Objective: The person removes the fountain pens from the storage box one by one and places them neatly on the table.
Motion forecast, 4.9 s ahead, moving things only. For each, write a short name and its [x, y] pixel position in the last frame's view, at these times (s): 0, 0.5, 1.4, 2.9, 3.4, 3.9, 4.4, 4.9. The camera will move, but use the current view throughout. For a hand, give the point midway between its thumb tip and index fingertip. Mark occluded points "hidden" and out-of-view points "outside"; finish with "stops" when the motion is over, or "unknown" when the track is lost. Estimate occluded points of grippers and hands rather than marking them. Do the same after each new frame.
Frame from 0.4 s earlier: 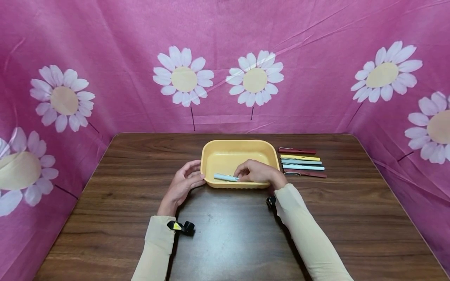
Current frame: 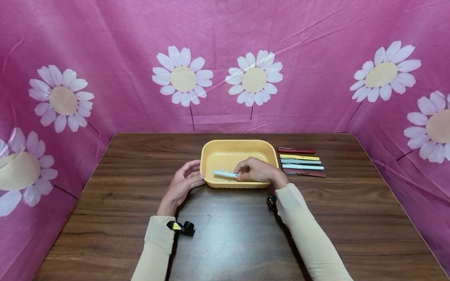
light blue fountain pen: [233, 176] [240, 170] [254, 165] [281, 168] [290, 170] [297, 171] [303, 175] [303, 177]
right hand: [241, 180] [247, 175] [264, 169] [290, 172] [299, 173] [306, 175] [312, 178] [313, 180]

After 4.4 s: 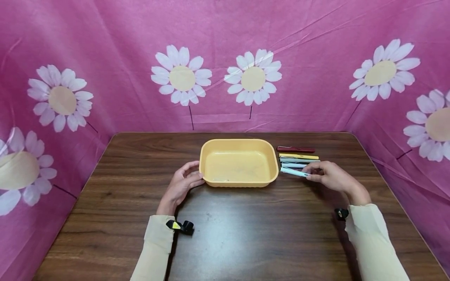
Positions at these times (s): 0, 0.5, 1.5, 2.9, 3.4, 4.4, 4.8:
right hand: [311, 177] [312, 179] [312, 179] [296, 163] [280, 160] [250, 167] [245, 170]

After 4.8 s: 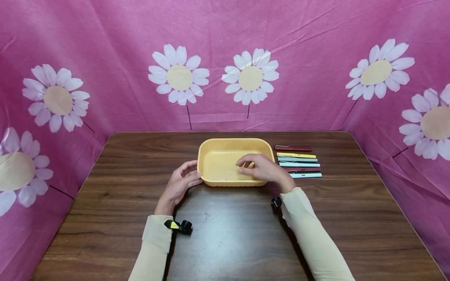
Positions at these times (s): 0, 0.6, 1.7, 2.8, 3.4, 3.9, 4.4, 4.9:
pale green fountain pen: hidden hidden hidden [234, 173] [240, 168] [246, 168] [256, 164] [268, 166]
right hand: [242, 170] [234, 176] [236, 182] [237, 175] [244, 170] [250, 170] [261, 166] [274, 167]

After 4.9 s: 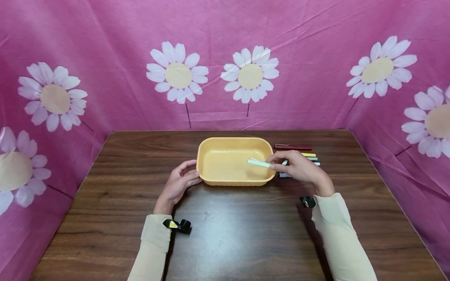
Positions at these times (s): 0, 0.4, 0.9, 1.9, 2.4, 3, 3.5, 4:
pale green fountain pen: [269, 165] [277, 167] [285, 170] [300, 173] [301, 177] stops
right hand: [274, 167] [282, 168] [291, 172] [305, 174] [306, 178] stops

